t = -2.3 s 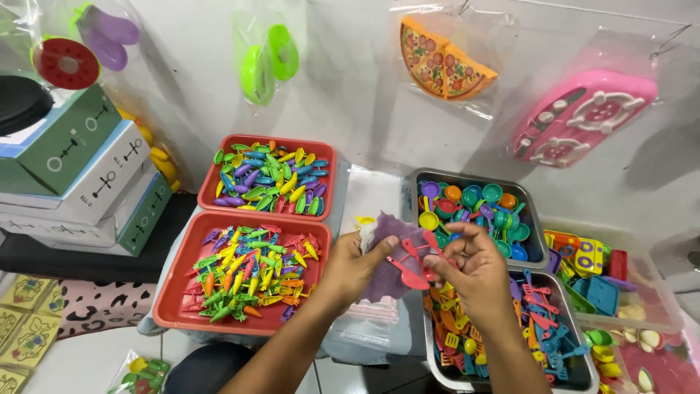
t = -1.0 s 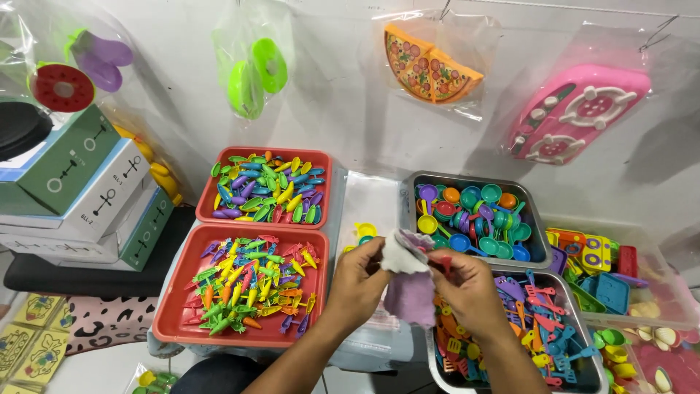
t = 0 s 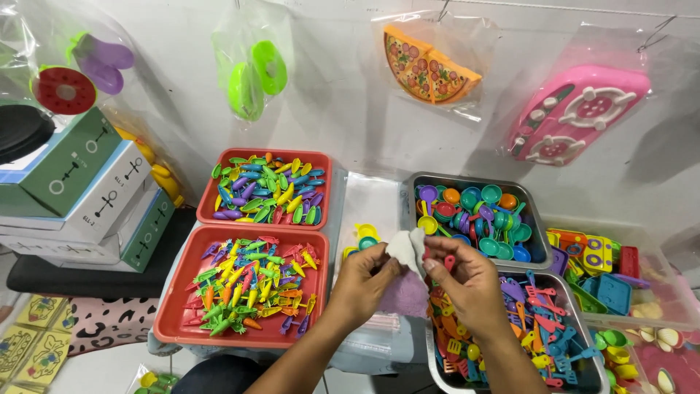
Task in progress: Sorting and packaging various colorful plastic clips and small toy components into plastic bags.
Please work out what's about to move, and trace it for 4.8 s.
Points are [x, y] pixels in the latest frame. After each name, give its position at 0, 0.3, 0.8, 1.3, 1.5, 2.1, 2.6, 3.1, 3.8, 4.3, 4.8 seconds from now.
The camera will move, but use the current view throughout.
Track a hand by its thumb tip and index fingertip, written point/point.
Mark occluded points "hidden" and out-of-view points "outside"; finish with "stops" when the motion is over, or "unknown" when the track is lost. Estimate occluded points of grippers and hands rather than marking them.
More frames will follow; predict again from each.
purple and white cloth: [406, 276] [412, 280] [406, 273] [400, 248] [356, 222] [349, 228] [405, 276] [406, 287] [402, 281] [396, 272] [396, 256]
bunch of red toy utensils: [446, 263] [449, 255] [438, 256] [446, 241] [429, 246] [434, 247] [420, 241] [421, 249] [412, 250] [422, 243] [444, 216]
left hand: [401, 265]/[409, 260] [409, 285]/[415, 263] [401, 278]/[408, 260] [379, 244]/[389, 249] [330, 233]/[340, 222] [335, 224]/[352, 221] [406, 270]/[411, 252] [404, 277]/[415, 267] [406, 273]/[408, 264] [395, 260]/[397, 247] [389, 254]/[395, 245]
right hand: [428, 267]/[425, 244] [437, 260]/[435, 242] [432, 264]/[432, 245] [468, 246]/[472, 233] [453, 254]/[451, 241] [457, 247]/[456, 235] [435, 262]/[438, 248] [436, 263]/[437, 247] [428, 269]/[424, 255] [443, 257]/[444, 237] [459, 248]/[456, 240]

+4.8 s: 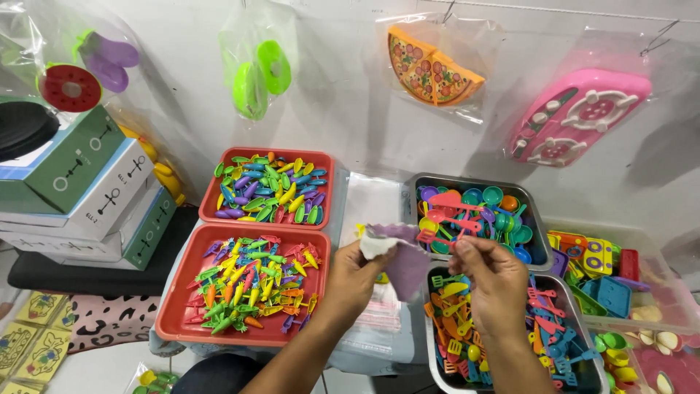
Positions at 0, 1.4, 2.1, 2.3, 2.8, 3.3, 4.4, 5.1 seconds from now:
purple and white cloth: [399, 256] [411, 283] [394, 266] [406, 282] [407, 292] [400, 286] [357, 223] [358, 223]
bunch of red toy utensils: [448, 217] [435, 276] [454, 244] [438, 250] [443, 264] [426, 248] [357, 276] [357, 276]
left hand: [393, 254]/[398, 246] [421, 292]/[416, 285] [402, 256]/[408, 256] [413, 274]/[414, 270] [411, 283]/[415, 278] [416, 278]/[405, 279] [360, 247]/[356, 203] [364, 236]/[356, 200]
right hand: [462, 249]/[460, 241] [434, 273]/[431, 255] [470, 250]/[473, 238] [443, 263]/[445, 249] [445, 262]/[457, 242] [432, 266]/[432, 251] [452, 268]/[460, 238] unknown

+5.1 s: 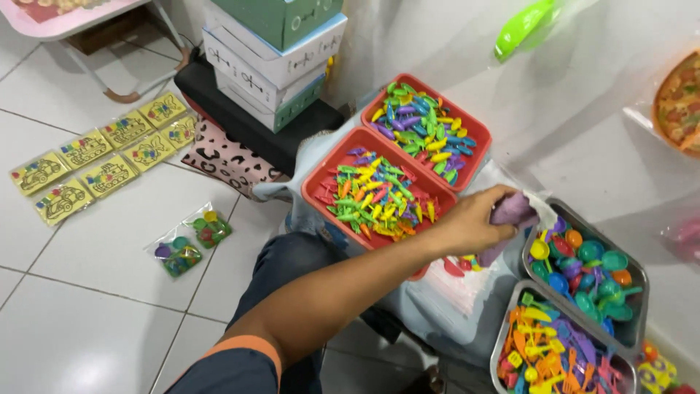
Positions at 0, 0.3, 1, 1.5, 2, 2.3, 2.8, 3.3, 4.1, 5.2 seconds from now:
purple and white cloth: [512, 217] [541, 237] [543, 289] [555, 302] [587, 304] [543, 306] [549, 299] [520, 312] [518, 325] [531, 318]
green toy vegetable: hidden hidden hidden hidden [664, 240] [625, 292] [577, 286] [562, 278] [556, 287] [587, 287]
left hand: [516, 232]/[520, 195] [544, 270]/[545, 231] [490, 205]/[501, 183] [438, 126]/[439, 117] [539, 226]/[537, 210] [542, 296]/[552, 277] [543, 293]/[555, 282] [539, 289]/[545, 279] [537, 297]/[545, 290] [538, 295]/[535, 278]

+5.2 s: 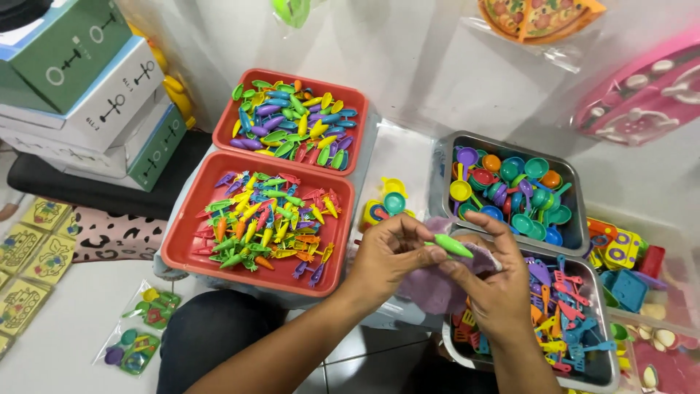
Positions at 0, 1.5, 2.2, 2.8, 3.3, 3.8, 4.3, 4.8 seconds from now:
purple and white cloth: [440, 280] [447, 288] [477, 261] [482, 264] [477, 263] [478, 262] [476, 264] [467, 268]
green toy vegetable: [452, 245] [459, 261] [413, 195] [427, 233] stops
left hand: [437, 256]/[429, 239] [438, 261]/[442, 248] [397, 207]/[399, 192] [394, 217]/[387, 186] [274, 214]/[259, 200] [262, 203]/[260, 190] [291, 223]/[286, 214] [395, 241]/[400, 235]
right hand: [444, 266]/[469, 216] [445, 268]/[452, 222] [517, 235]/[515, 220] [521, 228]/[515, 212] [510, 226]/[508, 216] [513, 224]/[512, 214] [508, 229]/[507, 216] [510, 238]/[512, 232]

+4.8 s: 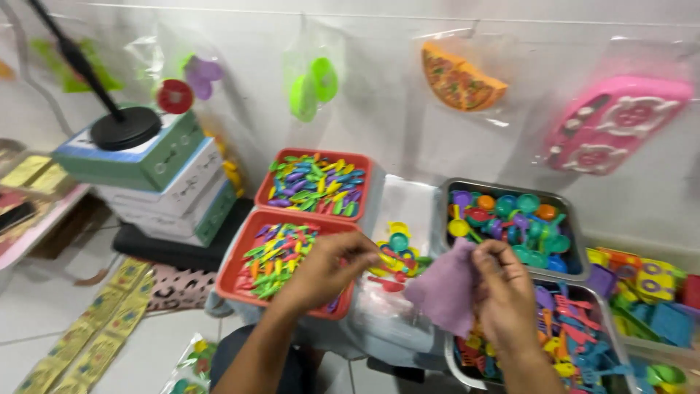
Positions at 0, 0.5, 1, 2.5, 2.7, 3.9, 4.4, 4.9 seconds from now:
purple and white cloth: [446, 287] [435, 296] [426, 297] [410, 275] [407, 278] [418, 283] [419, 292] [415, 288]
yellow toy vegetable: [377, 263] [445, 280] [428, 286] [405, 272] [408, 268] [420, 250] [414, 264] [406, 261]
left hand: [372, 261]/[377, 257] [429, 281]/[430, 278] [416, 275]/[413, 276] [404, 262]/[406, 263] [404, 263]/[407, 264] [408, 268]/[411, 248] [414, 271]/[415, 258] [413, 265]/[408, 258]
right hand: [478, 258]/[480, 253] [441, 292]/[450, 269] [439, 287]/[439, 267] [419, 293]/[416, 250] [409, 288]/[406, 253] [428, 277]/[427, 258] [431, 277]/[425, 261] [420, 274]/[418, 262]

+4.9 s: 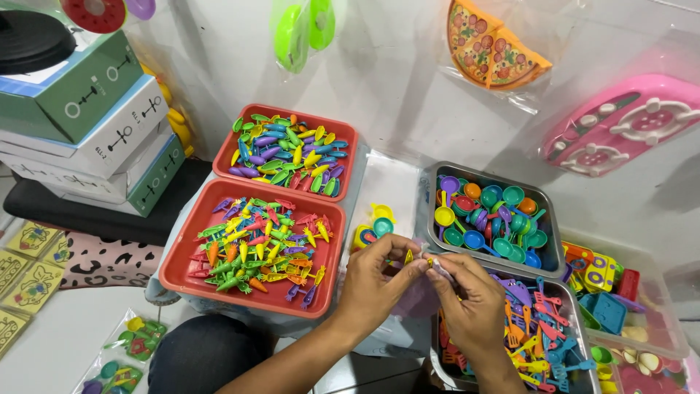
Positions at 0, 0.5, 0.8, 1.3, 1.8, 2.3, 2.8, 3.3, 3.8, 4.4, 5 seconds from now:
purple and white cloth: [422, 290] [480, 269] [483, 274] [439, 271] [431, 263] [431, 254] [432, 254] [422, 272] [405, 261] [438, 167] [434, 174]
bunch of red toy utensils: hidden [377, 272] [377, 272] [377, 272] [377, 272] [377, 272] [377, 272] [377, 272] [377, 272] [377, 272] [387, 260]
yellow toy vegetable: [416, 258] [397, 226] hidden hidden hidden hidden hidden hidden hidden hidden hidden
left hand: [426, 266]/[420, 256] [396, 233]/[389, 221] [413, 247]/[423, 205] [428, 249]/[426, 252] [402, 248]/[403, 248] [404, 238]/[396, 246] [405, 252]/[407, 208] [400, 239]/[398, 233] [399, 233]/[393, 212] [376, 231]/[372, 209] [370, 254]/[375, 218]
right hand: [430, 275]/[428, 260] [523, 247]/[520, 232] [515, 247]/[510, 229] [544, 257]/[465, 230] [470, 259]/[457, 248] [473, 263]/[471, 250] [458, 272]/[473, 236] [467, 261]/[463, 260] [437, 272]/[440, 251] [465, 148]/[467, 136] [387, 267]/[385, 237]

